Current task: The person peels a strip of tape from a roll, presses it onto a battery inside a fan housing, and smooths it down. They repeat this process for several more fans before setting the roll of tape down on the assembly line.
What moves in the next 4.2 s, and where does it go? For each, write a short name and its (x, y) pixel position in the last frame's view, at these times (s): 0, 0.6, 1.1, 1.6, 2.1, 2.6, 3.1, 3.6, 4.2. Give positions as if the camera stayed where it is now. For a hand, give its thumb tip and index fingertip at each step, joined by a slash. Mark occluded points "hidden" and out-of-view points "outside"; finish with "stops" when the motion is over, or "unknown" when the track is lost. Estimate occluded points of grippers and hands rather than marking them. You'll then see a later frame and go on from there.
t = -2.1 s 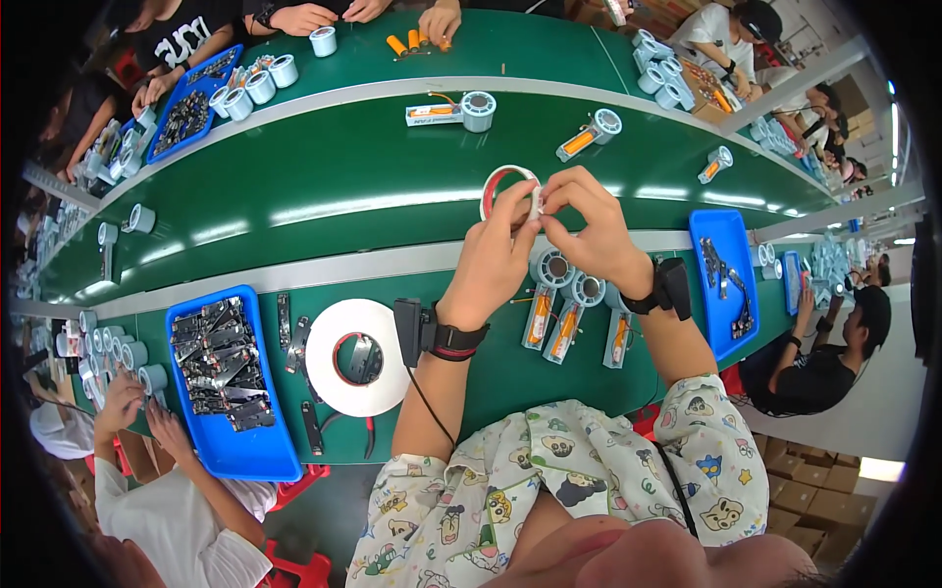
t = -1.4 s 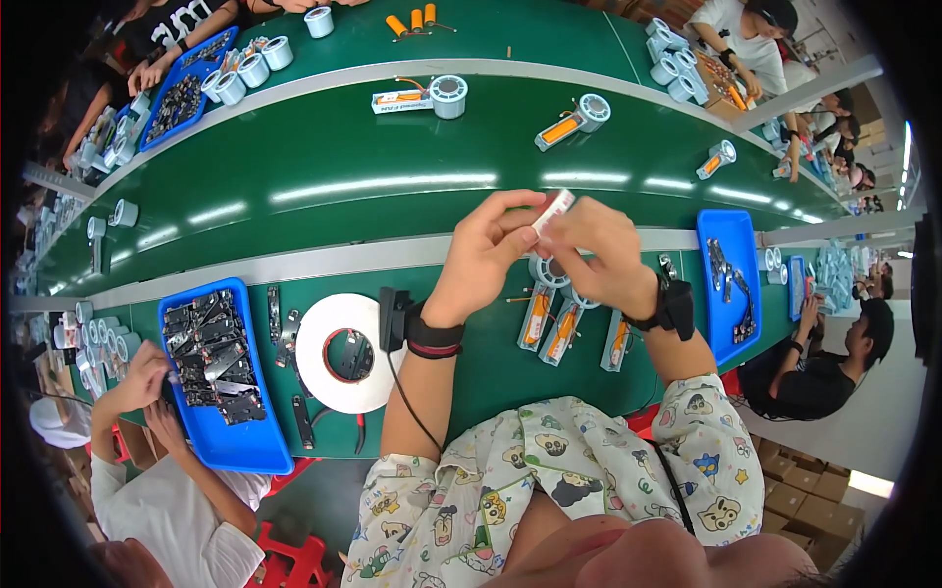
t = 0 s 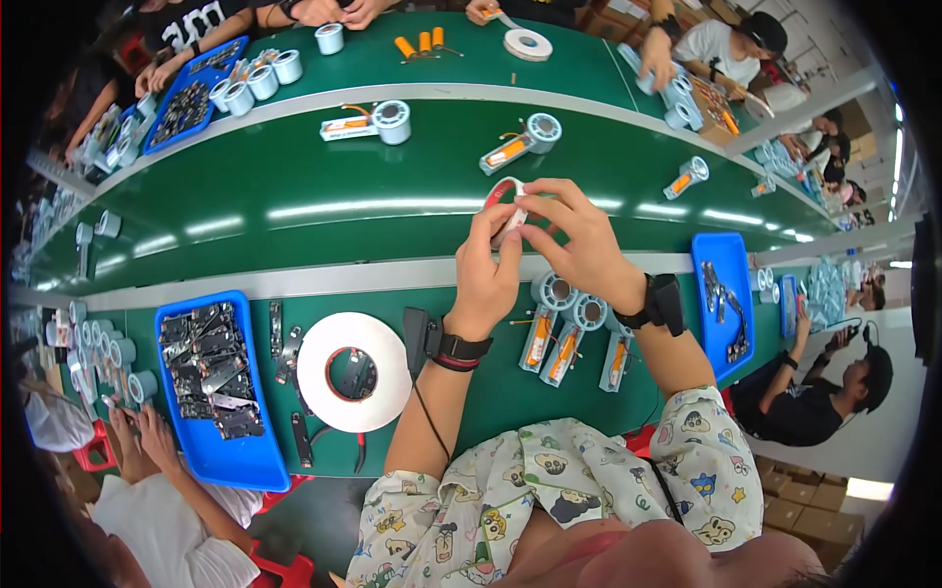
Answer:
thin white tape roll with red core: (505, 206) (594, 255) (588, 218) (570, 218) (578, 223) (620, 265) (651, 241) (639, 248) (609, 251)
left hand: (516, 228)/(509, 204) (588, 291)/(588, 257) (575, 230)/(564, 205) (558, 223)/(547, 201) (568, 228)/(551, 197) (613, 258)/(613, 226) (636, 277)/(621, 207) (621, 282)/(615, 218) (618, 284)/(627, 265)
right hand: (536, 225)/(528, 202) (608, 289)/(618, 288) (666, 184)/(674, 168) (643, 176)/(647, 155) (643, 168)/(647, 151) (633, 253)/(640, 239) (658, 272)/(665, 269) (631, 297)/(638, 283) (637, 285)/(645, 258)

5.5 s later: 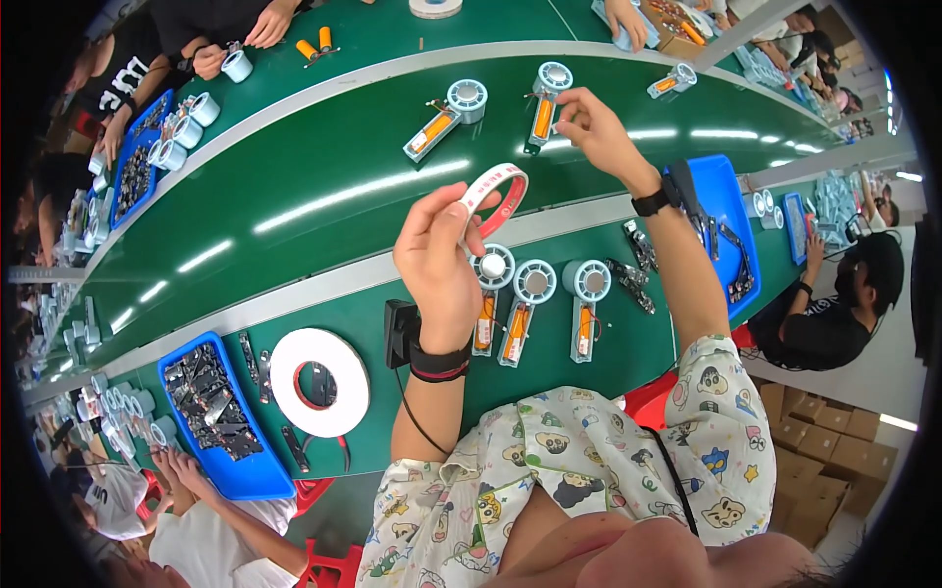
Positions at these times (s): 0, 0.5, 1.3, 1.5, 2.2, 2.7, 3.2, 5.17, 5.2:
thin white tape roll with red core: (493, 201) (465, 189) (469, 170) (478, 173) (530, 211) (465, 184) (442, 184) (537, 187) (543, 190)
left hand: (450, 205)/(457, 182) (433, 191)/(434, 169) (496, 206)/(490, 158) (502, 208)/(501, 162) (520, 229)/(527, 198) (456, 199)/(456, 178) (435, 197)/(434, 179) (549, 240)/(559, 186) (550, 239)/(560, 189)
right hand: (558, 127)/(554, 103) (525, 111)/(516, 90) (521, 179)/(510, 150) (525, 186)/(516, 160) (533, 230)/(549, 216) (593, 83)/(599, 70) (574, 80)/(579, 61) (566, 224)/(575, 206) (572, 224)/(582, 207)

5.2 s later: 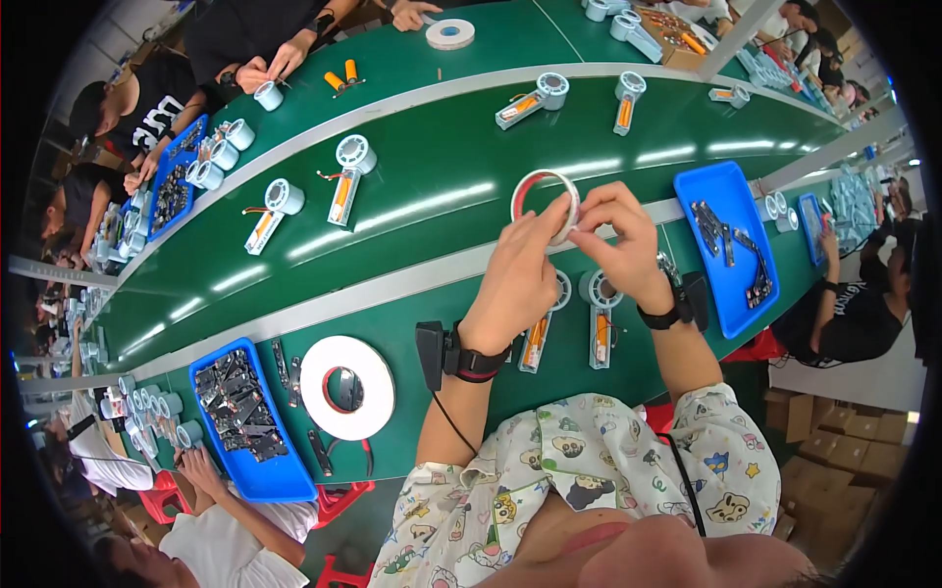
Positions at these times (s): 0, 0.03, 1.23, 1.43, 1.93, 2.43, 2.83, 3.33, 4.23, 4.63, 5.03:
thin white tape roll with red core: (545, 206) (550, 209) (509, 210) (508, 208) (506, 201) (513, 195) (544, 198) (561, 199) (562, 198) (565, 194) (578, 192)
left hand: (557, 255)/(563, 204) (558, 255)/(564, 206) (479, 205)/(508, 210) (484, 206)/(507, 211) (505, 216)/(512, 201) (542, 223)/(535, 199) (574, 226)/(571, 206) (590, 227)/(589, 208) (592, 224)/(591, 206) (593, 224)/(595, 202) (599, 227)/(602, 203)
right hand: (575, 240)/(581, 223) (580, 240)/(587, 222) (623, 133)/(632, 111) (597, 120)/(598, 102) (579, 125)/(570, 105) (559, 201)/(547, 182) (584, 220)/(584, 202) (601, 220)/(602, 202) (605, 220)/(608, 211) (609, 236)/(613, 225) (612, 225)/(623, 212)

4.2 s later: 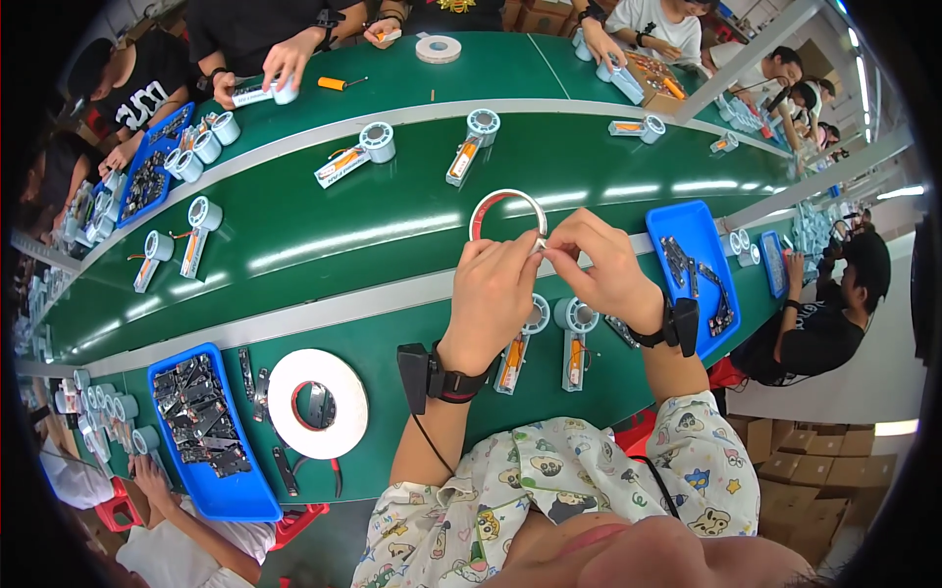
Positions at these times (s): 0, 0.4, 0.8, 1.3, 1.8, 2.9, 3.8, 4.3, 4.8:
thin white tape roll with red core: (508, 226) (510, 223) (525, 223) (574, 251) (472, 219) (464, 220) (484, 213) (492, 209) (490, 205)
left hand: (538, 256)/(538, 237) (539, 257)/(542, 234) (545, 261)/(550, 236) (547, 270)/(565, 263) (463, 228)/(475, 213) (458, 232)/(468, 217) (479, 225)/(486, 208) (488, 222)/(494, 206) (484, 216)/(494, 206)
right hand: (552, 253)/(556, 244) (555, 271)/(560, 260) (559, 259)/(571, 248) (569, 280)/(587, 267) (585, 156)/(594, 136) (554, 125)/(562, 114) (535, 126)/(541, 122) (517, 125)/(528, 123) (525, 129)/(533, 120)

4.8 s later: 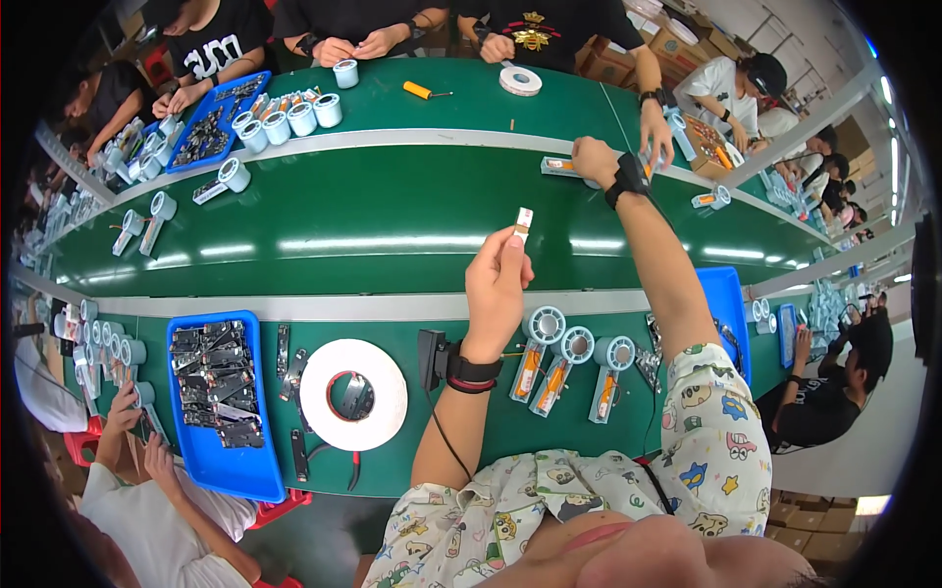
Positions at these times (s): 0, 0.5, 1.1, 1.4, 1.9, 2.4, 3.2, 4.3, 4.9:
thin white tape roll with red core: (521, 231) (551, 239) (562, 260) (566, 265) (573, 264) (576, 277) (562, 284) (560, 313) (560, 326)
left hand: (514, 241)/(525, 233) (528, 248)/(543, 249) (544, 265)/(554, 260) (554, 274)/(566, 261) (562, 277)/(562, 257) (558, 280)/(562, 268) (556, 284)/(560, 268) (563, 284)/(568, 271) (561, 301)/(567, 283)
right hand: (565, 166)/(575, 158) (558, 245)/(557, 225) (576, 270)/(577, 250) (584, 268)/(584, 251) (594, 269)/(597, 251) (596, 280)/(598, 262) (588, 303)/(588, 279) (601, 312)/(592, 301) (606, 322)/(600, 317)

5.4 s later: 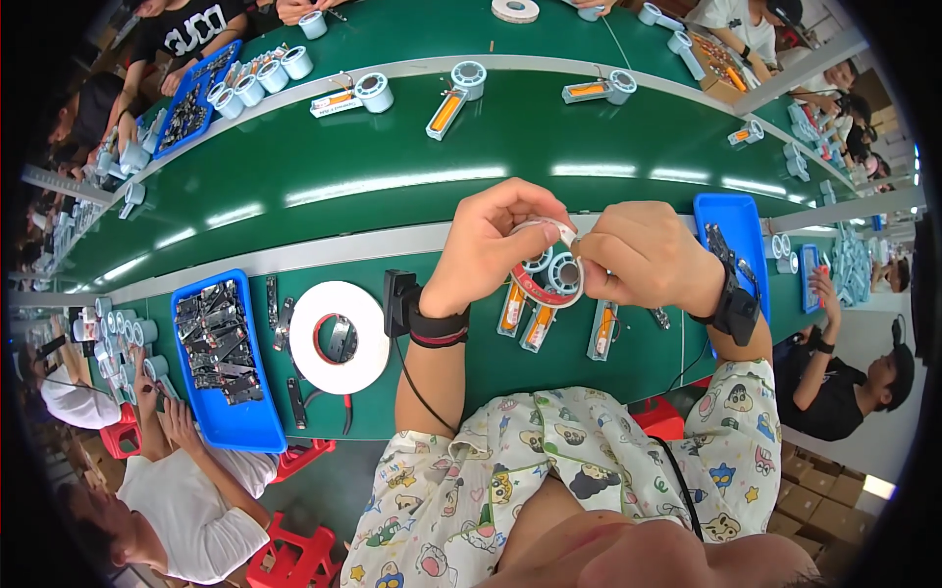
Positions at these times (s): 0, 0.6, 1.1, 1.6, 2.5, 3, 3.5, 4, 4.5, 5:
thin white tape roll with red core: (545, 262) (534, 254) (528, 233) (457, 170) (335, 195) (390, 175) (363, 195) (316, 200) stops
large white tape roll: (340, 338) (340, 338) (340, 338) (340, 338) (340, 338) (340, 338) (340, 338) (330, 326) (309, 310) (280, 310)
long white tape strip: hidden hidden hidden (520, 218) (661, 129) (567, 180) (536, 171) (517, 186) (462, 215) (356, 277)
left hand: (554, 234)/(560, 213) (532, 220)/(534, 196) (507, 191)/(513, 179) (411, 155)/(411, 139) (332, 191)/(319, 171) (389, 163)/(395, 149) (358, 170)/(346, 159) (377, 362)/(354, 340) (344, 372)/(320, 338) (314, 342)/(258, 310)
right hand: (593, 252)/(592, 251) (590, 246)/(580, 235) (591, 287)/(591, 282) (569, 265)/(599, 258) (676, 99)/(679, 85) (593, 185)/(594, 183) (578, 203)/(590, 201) (541, 185)/(546, 177) (287, 260)/(274, 235) (298, 353)/(264, 332)

